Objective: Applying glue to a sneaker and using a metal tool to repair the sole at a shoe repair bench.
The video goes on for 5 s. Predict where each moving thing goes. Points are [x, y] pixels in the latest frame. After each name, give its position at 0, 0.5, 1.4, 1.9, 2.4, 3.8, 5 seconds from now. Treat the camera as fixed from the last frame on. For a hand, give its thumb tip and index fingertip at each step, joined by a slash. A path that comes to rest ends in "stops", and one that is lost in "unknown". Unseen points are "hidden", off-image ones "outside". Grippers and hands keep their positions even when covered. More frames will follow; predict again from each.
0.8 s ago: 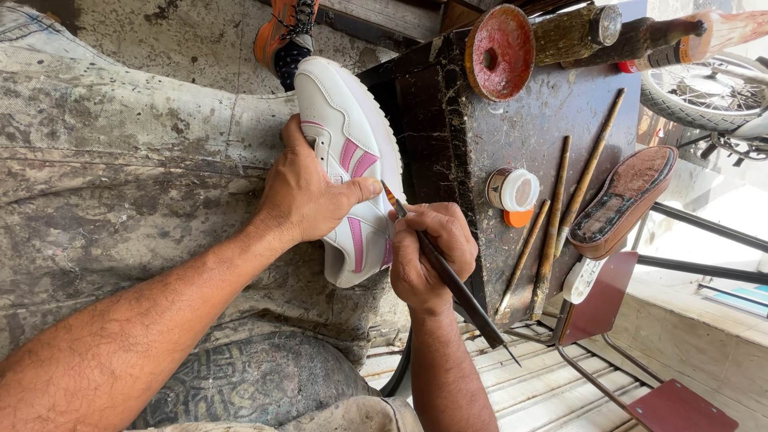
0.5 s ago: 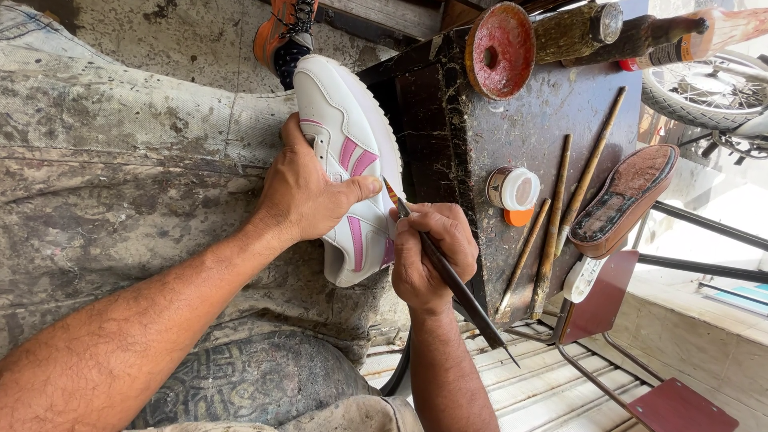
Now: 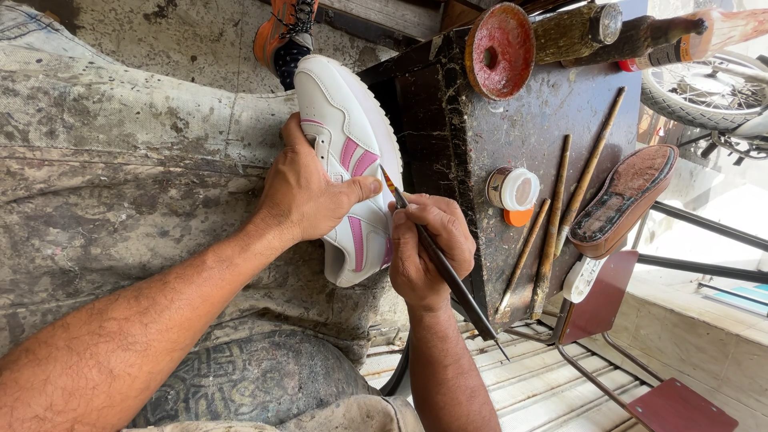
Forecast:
white sneaker with pink stripes: [353, 167] [353, 167] [353, 167] [353, 167] [353, 168] [351, 169] [305, 263]
thin paintbrush and metal tool bunch: [442, 262] [440, 264] [443, 263] [439, 270] [437, 280] [442, 279] [352, 292]
left hand: [369, 181]/[304, 120] [369, 182]/[304, 119] [368, 182]/[304, 120] [368, 182]/[305, 120] [368, 182]/[304, 120] [367, 185]/[303, 123] [312, 259]/[283, 203]
right hand: [400, 208]/[407, 216] [400, 208]/[408, 216] [404, 210]/[411, 218] [401, 210]/[406, 220] [403, 218]/[403, 229] [403, 220]/[406, 230] [349, 270]/[322, 254]

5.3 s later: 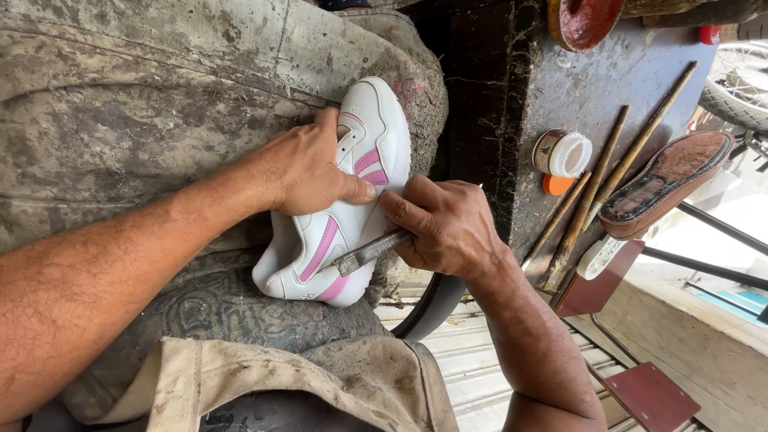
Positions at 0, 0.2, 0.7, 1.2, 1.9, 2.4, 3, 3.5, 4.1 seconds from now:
white sneaker with pink stripes: [348, 198] [348, 198] [346, 199] [418, 112] [411, 105] stops
thin paintbrush and metal tool bunch: [398, 235] [402, 240] [597, 314] [661, 274] [637, 192] [625, 211] [568, 248] [514, 229] [510, 226]
left hand: [365, 192]/[332, 134] [365, 192]/[333, 131] [364, 220]/[333, 121] [435, 147]/[378, 38] [427, 141]/[373, 49] [428, 140]/[373, 50] [425, 135]/[371, 41] stops
right hand: [398, 218]/[374, 199] [394, 228]/[372, 216] [581, 315]/[523, 310] [619, 221]/[630, 222] [594, 168]/[602, 163] [608, 195]/[616, 190] [545, 232]/[570, 228] [478, 188]/[490, 195] [472, 180]/[482, 186]

